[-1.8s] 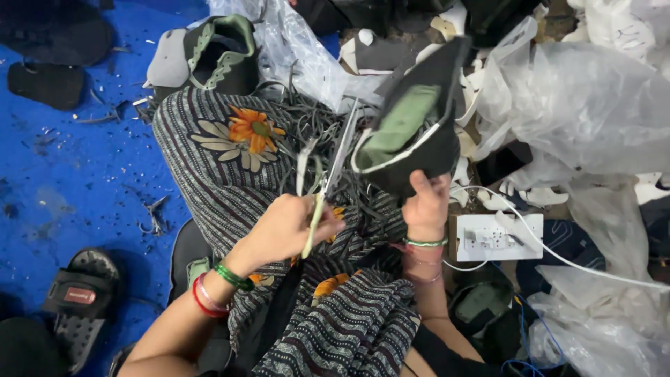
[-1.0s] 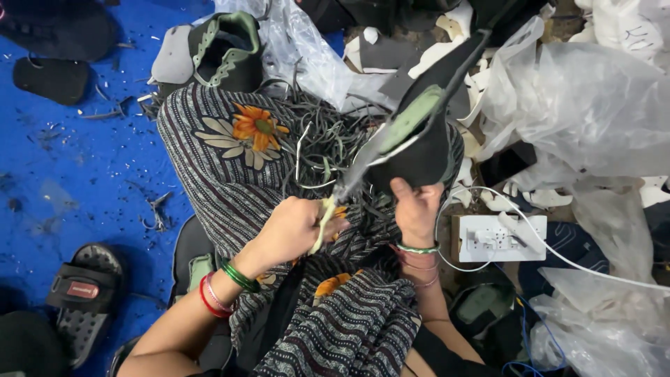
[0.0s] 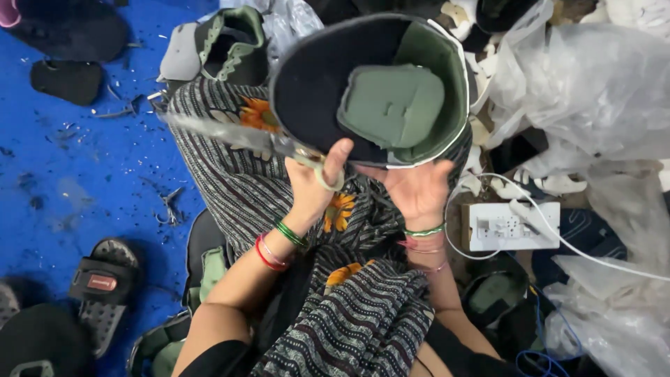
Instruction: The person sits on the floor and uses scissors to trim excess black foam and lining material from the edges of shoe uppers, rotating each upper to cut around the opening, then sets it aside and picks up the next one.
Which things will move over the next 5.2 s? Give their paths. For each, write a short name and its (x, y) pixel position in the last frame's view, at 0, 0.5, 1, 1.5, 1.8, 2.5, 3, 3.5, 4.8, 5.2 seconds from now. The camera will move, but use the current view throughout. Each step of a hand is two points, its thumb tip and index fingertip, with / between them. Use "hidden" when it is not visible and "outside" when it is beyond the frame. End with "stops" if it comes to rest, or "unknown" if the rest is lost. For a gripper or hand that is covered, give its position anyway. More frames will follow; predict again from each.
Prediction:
scissors with pale yellow handles: (277, 145) (278, 156) (304, 159) (320, 165) (326, 176) (333, 171) (320, 181) (342, 190) (312, 127) (363, 187)
black and green shoe upper with white foam edge: (372, 92) (394, 86) (384, 88) (359, 92) (357, 94) (362, 94) (400, 113) (386, 118) (391, 117) (403, 121)
left hand: (346, 141)/(332, 157) (263, 167)/(251, 133) (267, 156)/(262, 151) (282, 163)/(277, 161) (302, 182)/(291, 186) (300, 177)/(294, 169) (315, 211)/(304, 200) (340, 221)/(318, 220) (339, 165)/(348, 183) (370, 236)/(377, 230)
right hand: (457, 147)/(418, 108) (466, 129)/(454, 92) (453, 131)/(444, 96) (427, 137)/(428, 101) (431, 129)/(418, 107) (427, 135)/(422, 109) (449, 130)/(443, 102) (424, 150)/(424, 117) (398, 133)/(406, 116) (408, 129)/(423, 103)

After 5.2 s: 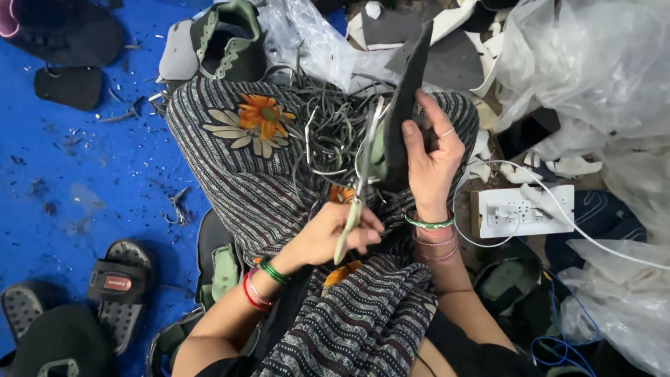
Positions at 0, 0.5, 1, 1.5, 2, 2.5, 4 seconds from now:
scissors with pale yellow handles: (362, 185) (365, 195) (351, 189) (352, 193) (325, 166) (355, 196) (370, 214)
black and green shoe upper with white foam edge: (400, 115) (393, 117) (396, 119) (396, 121) (383, 125) (400, 112) (460, 78)
left hand: (370, 236)/(378, 229) (381, 237)/(377, 237) (369, 231)/(367, 239) (365, 232)/(362, 239) (356, 202)/(356, 215) (354, 228)/(339, 222) (377, 257)/(380, 251)
right hand: (405, 124)/(420, 96) (397, 127)/(417, 97) (394, 128)/(417, 99) (393, 132)/(415, 102) (404, 125)/(414, 98) (413, 120)/(437, 91) (412, 129)/(453, 110)

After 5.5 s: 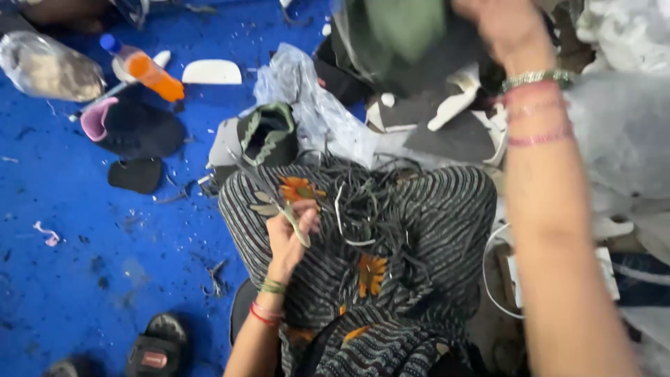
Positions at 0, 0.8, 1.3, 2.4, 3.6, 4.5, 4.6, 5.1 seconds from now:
scissors with pale yellow handles: (278, 201) (274, 191) (320, 187) (358, 228) (354, 254) (371, 251) stops
black and green shoe upper with white foam edge: (403, 37) outside outside outside hidden hidden hidden hidden
black shoe upper with green lining: hidden (391, 58) (366, 144) (398, 177) (411, 182) (403, 177) (406, 175) (410, 165)
left hand: (312, 211)/(313, 204) (307, 199)/(310, 190) (352, 205)/(355, 198) (391, 248)/(381, 242) (339, 276)/(323, 254) (357, 274)/(339, 252) (351, 272)/(339, 253) (366, 279)/(339, 261)
right hand: (439, 42)/(450, 39) (384, 100)/(387, 96) (404, 188)/(385, 157) (446, 207)/(451, 173) (501, 212)/(475, 182) (484, 207)/(472, 175) (486, 207)/(475, 172) (483, 210)/(476, 168)

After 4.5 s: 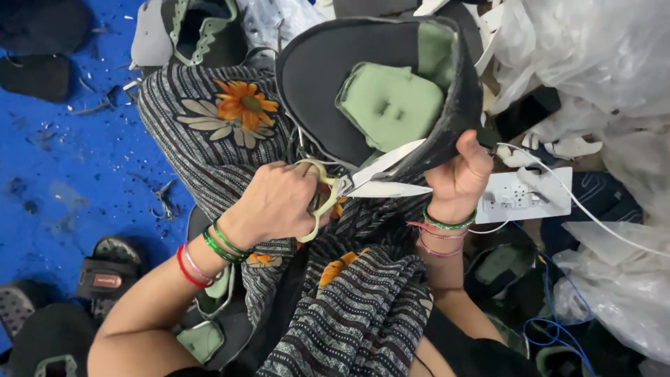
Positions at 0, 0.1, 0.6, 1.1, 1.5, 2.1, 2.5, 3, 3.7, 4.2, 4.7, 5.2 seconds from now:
scissors with pale yellow handles: (343, 185) (345, 184) (347, 183) (346, 180) (346, 185) (344, 184) (347, 182) (349, 178) (348, 180) (341, 208) (340, 195) (341, 185)
black shoe upper with green lining: (382, 96) (385, 93) (391, 81) (388, 75) (372, 81) (381, 74) (386, 77) (388, 72) (429, 70) (380, 92) (400, 104) (375, 115)
left hand: (328, 211)/(307, 187) (321, 208)/(307, 188) (337, 215)/(308, 197) (311, 209)/(304, 193) (338, 217)/(306, 196) (317, 214)/(307, 206) (331, 221)/(304, 195) (317, 209)/(307, 203) (346, 208)/(320, 212) (330, 249)/(311, 235) (331, 229)/(316, 220) (332, 221)/(319, 213)
right hand: (473, 133)/(462, 94) (476, 133)/(465, 91) (471, 137)/(468, 86) (465, 137)/(463, 86) (450, 141)/(448, 96) (444, 141)/(447, 101) (460, 147)/(461, 91) (450, 143)/(455, 96) (439, 150)/(463, 102) (458, 151)/(438, 123) (449, 152)/(437, 110) (435, 148)/(410, 112)

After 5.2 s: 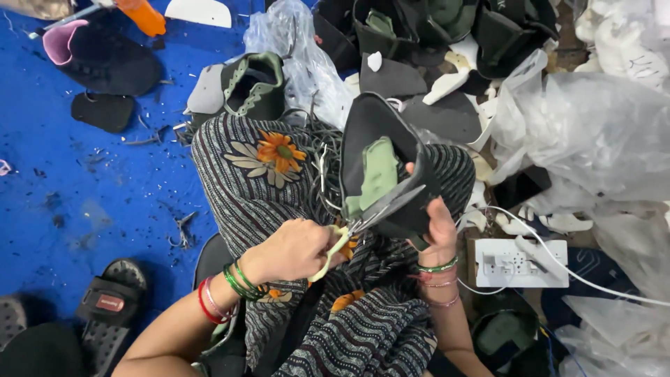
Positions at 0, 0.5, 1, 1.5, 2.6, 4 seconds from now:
black shoe upper with green lining: (389, 170) (404, 155) (410, 150) (408, 148) stops
right hand: (440, 204)/(419, 172) (428, 205)/(433, 179) (421, 206)/(428, 181) (414, 211)/(422, 177) (406, 209)/(418, 174) (420, 208)/(431, 182)

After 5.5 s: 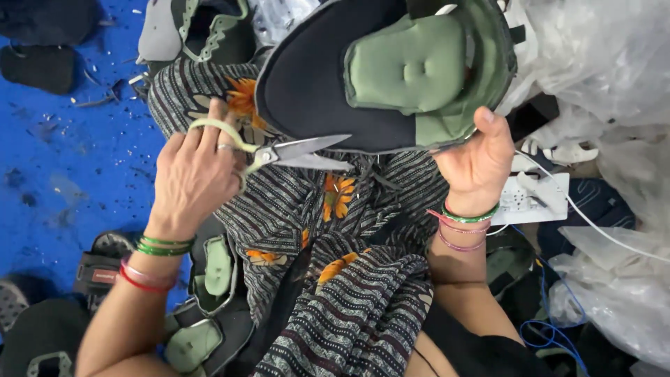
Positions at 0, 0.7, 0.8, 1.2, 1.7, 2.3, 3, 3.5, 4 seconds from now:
scissors with pale yellow handles: (266, 155) (288, 140) (293, 142) (312, 144) (329, 146) (315, 146) (324, 154) (334, 154) (346, 162)
black shoe upper with green lining: (387, 73) (367, 61) (367, 61) (363, 67) (361, 72) (385, 47) (366, 58) (357, 55) (338, 59)
left hand: (234, 153)/(229, 116) (241, 139)/(235, 115) (249, 143)/(245, 134) (272, 151)/(266, 143) (293, 155)/(287, 146) (304, 176)/(280, 163) (301, 158)/(284, 156) (302, 168)/(296, 161) (321, 183)/(312, 180)
right hand: (481, 115)/(470, 64) (461, 98)/(446, 69) (460, 98)/(444, 68) (442, 102)/(433, 66) (432, 100)/(429, 79) (454, 100)/(455, 70) (451, 107)/(442, 76) (439, 94)/(429, 73) (430, 92)/(419, 81)

